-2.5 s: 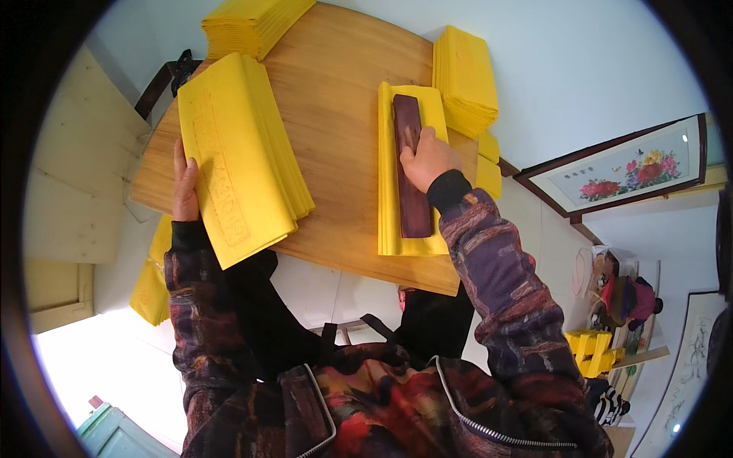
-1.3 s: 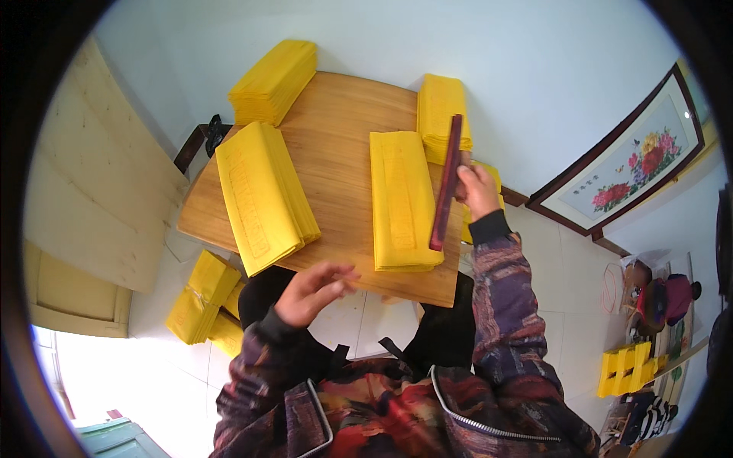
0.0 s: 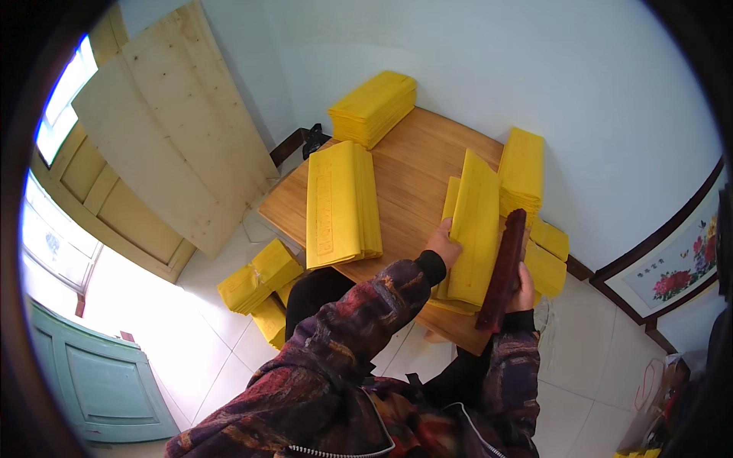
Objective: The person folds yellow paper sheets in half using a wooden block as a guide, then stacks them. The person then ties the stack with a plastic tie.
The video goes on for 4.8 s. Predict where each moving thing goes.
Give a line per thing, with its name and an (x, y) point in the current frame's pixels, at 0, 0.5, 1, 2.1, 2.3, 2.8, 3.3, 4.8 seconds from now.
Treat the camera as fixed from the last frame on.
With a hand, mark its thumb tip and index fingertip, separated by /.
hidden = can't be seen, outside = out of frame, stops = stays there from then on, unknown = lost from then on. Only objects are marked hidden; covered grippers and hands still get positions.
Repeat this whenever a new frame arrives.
dark red wooden stamp block: (504, 271) (521, 284) (515, 289) (500, 264) (484, 243) (472, 239) (469, 241) (510, 231)
folded yellow paper sheet: (474, 229) (350, 186) (336, 204) (351, 198) stops
left hand: (460, 246)/(461, 224) (336, 204)/(336, 178) (322, 214)/(321, 204) (324, 193)/(339, 197) (318, 197)/(339, 199) (319, 204)/(338, 199) (319, 204)/(337, 198) (404, 297)/(411, 286)
right hand: (523, 265)/(513, 256) (540, 278)/(527, 270) (536, 280)/(522, 275) (514, 248)/(510, 252) (489, 228)/(499, 232) (473, 221)/(488, 221) (468, 226)/(482, 225) (528, 218)/(521, 220)

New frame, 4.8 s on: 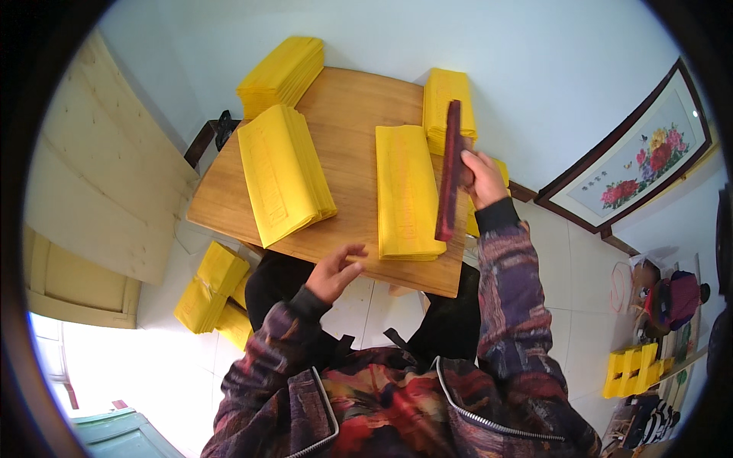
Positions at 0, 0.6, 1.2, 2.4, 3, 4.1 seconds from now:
dark red wooden stamp block: (450, 171) (466, 247) (469, 252) (469, 250) (420, 194) (403, 195)
folded yellow paper sheet: (408, 191) (403, 190) (408, 180) (269, 177) (270, 170) (270, 170)
left hand: (359, 264)/(362, 250) (382, 209)/(376, 206) (389, 206)/(390, 185) (249, 197)/(252, 184) (235, 186)/(251, 173) (230, 193)/(249, 175)
right hand: (466, 154)/(459, 157) (483, 237)/(472, 230) (486, 242)/(471, 233) (486, 238)/(473, 227) (419, 180)/(431, 180) (398, 181)/(412, 175)

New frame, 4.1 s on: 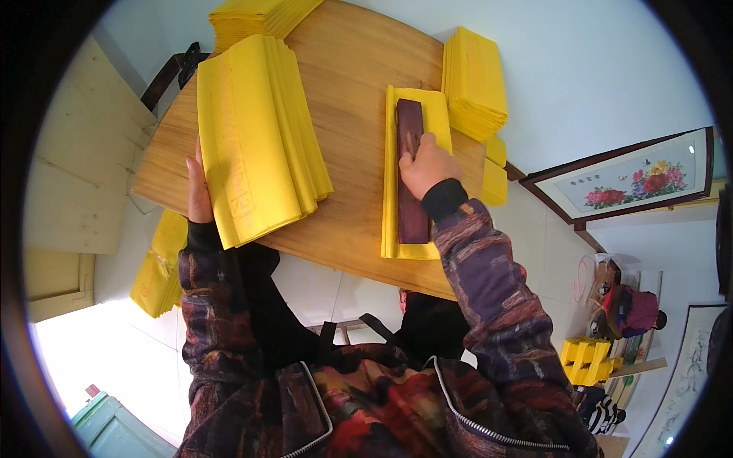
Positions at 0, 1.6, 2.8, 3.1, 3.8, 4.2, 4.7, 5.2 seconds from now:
dark red wooden stamp block: (411, 172) (468, 217) (449, 191) (450, 193) (457, 199) (460, 213) (445, 220) (453, 251)
folded yellow paper sheet: (433, 120) (433, 120) (410, 169) (419, 169) (375, 56) (337, 74) (346, 83) (346, 83)
folded yellow paper sheet: hidden hidden hidden hidden (410, 173) (410, 173) (411, 177) (432, 218)
stack of folded yellow paper: (393, 177) (393, 177) (393, 177) (393, 177) (393, 177) (393, 177) (424, 187) (435, 225)
left hand: (187, 159)/(214, 130) (242, 248)/(245, 225) (384, 177)/(371, 158) (397, 177)/(388, 161) (350, 61)/(341, 51) (327, 83)/(317, 81) (378, 194)/(366, 166) (390, 228)/(389, 205)
right hand: (409, 155)/(426, 150) (489, 208)/(477, 199) (472, 180)/(464, 181) (470, 180)/(463, 180) (477, 192)/(466, 179) (479, 205)/(467, 188) (466, 212)/(456, 193) (471, 240)/(464, 237)

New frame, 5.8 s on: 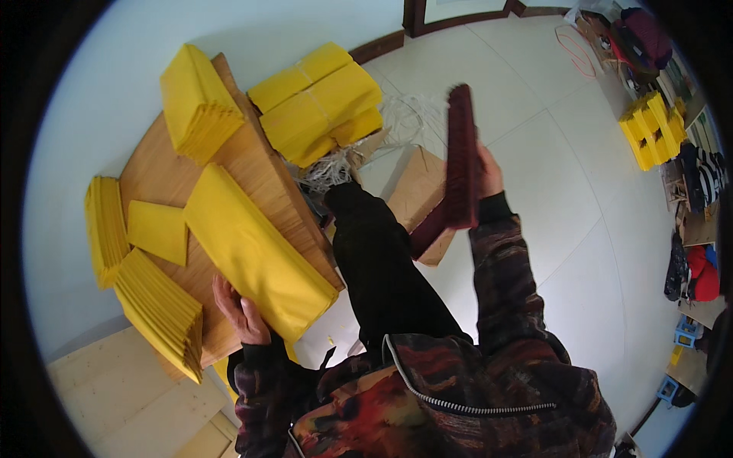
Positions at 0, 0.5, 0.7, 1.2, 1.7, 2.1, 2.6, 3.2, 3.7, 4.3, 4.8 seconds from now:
dark red wooden stamp block: (462, 157) (439, 231) (440, 232) (444, 234) (458, 207) (472, 178) (248, 232) (252, 232) (256, 237) (250, 224) (320, 219)
left hand: (241, 300)/(219, 278) (260, 311)/(231, 285) (261, 315)/(232, 286) (258, 316)/(227, 292) (270, 297)/(247, 279) (255, 292)/(241, 276) (248, 281)/(250, 278) (242, 285)/(247, 281) (243, 286)/(247, 283) (256, 255)/(257, 251) (242, 242)/(250, 248)
right hand: (477, 148)/(461, 141) (442, 230)/(451, 233) (439, 228)/(451, 229) (432, 234)/(444, 228) (458, 231)/(463, 231) (479, 167)/(480, 176) (230, 224)/(241, 206) (235, 227)/(241, 203) (241, 233)/(247, 211) (236, 217)/(248, 196) (319, 192)/(306, 192)

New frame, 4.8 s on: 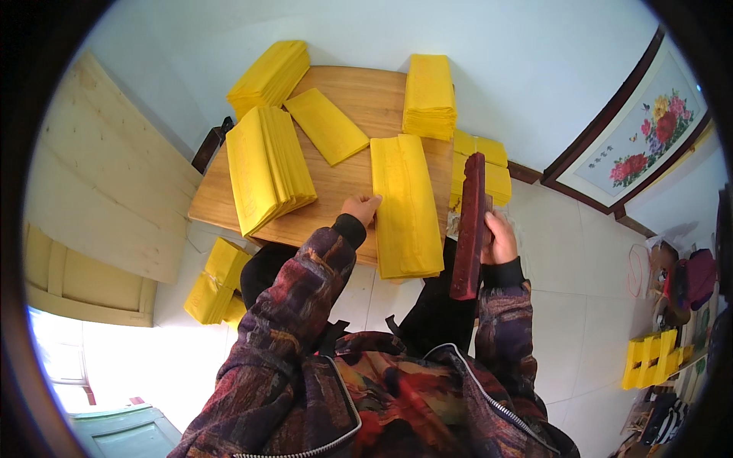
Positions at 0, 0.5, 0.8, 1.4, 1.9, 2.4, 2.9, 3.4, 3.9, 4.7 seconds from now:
dark red wooden stamp block: (471, 227) (474, 251) (476, 254) (504, 252) (509, 247) (459, 216) (404, 202) (400, 206) (400, 208) (398, 202)
folded yellow paper sheet: (407, 206) (405, 206) (403, 198) (336, 120) (321, 132) (328, 128) stops
left hand: (379, 198)/(375, 207) (385, 199)/(383, 198) (382, 203)/(381, 187) (317, 129)/(314, 124) (303, 135)/(302, 137) (385, 219)/(385, 198) (375, 254)/(376, 240) (380, 258)/(382, 242) (403, 289)/(407, 270) (407, 291)/(410, 273)
right hand: (487, 213)/(476, 207) (494, 242)/(482, 231) (495, 247)/(483, 231) (522, 245)/(508, 231) (524, 241)/(513, 227) (472, 205)/(469, 204) (402, 189)/(417, 184) (395, 195)/(410, 189) (397, 198)/(411, 191) (395, 191)/(410, 182)

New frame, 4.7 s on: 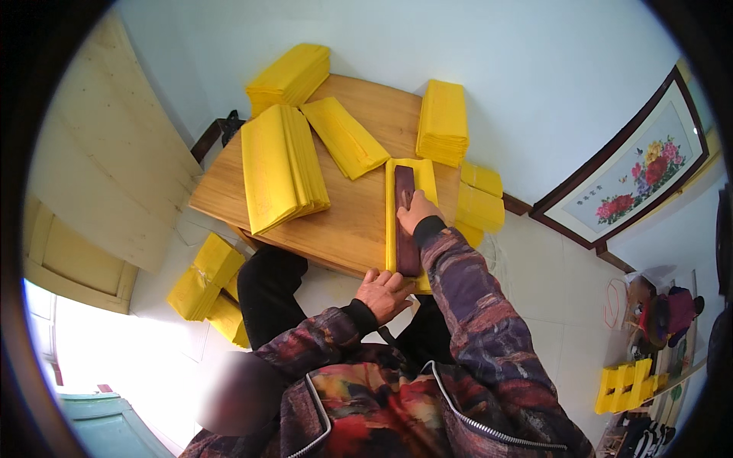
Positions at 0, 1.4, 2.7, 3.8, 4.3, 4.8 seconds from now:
dark red wooden stamp block: (405, 219) (479, 284) (505, 288) (442, 219) (435, 219) (419, 219)
folded yellow paper sheet: (424, 183) (412, 226) (337, 134) (348, 136) stops
stack of folded yellow paper: (393, 226) (393, 226) (393, 226) (411, 227) (415, 228) (409, 227)
left hand: (408, 304)/(412, 287) (387, 223)/(381, 224) (316, 133)/(315, 129) (388, 242)/(387, 223) (395, 230)/(398, 213) (396, 233)/(400, 217)
right hand: (404, 208)/(418, 201) (495, 276)/(486, 263) (517, 287)/(505, 277) (449, 205)/(451, 206) (436, 204)/(443, 207) (417, 207)/(431, 203)

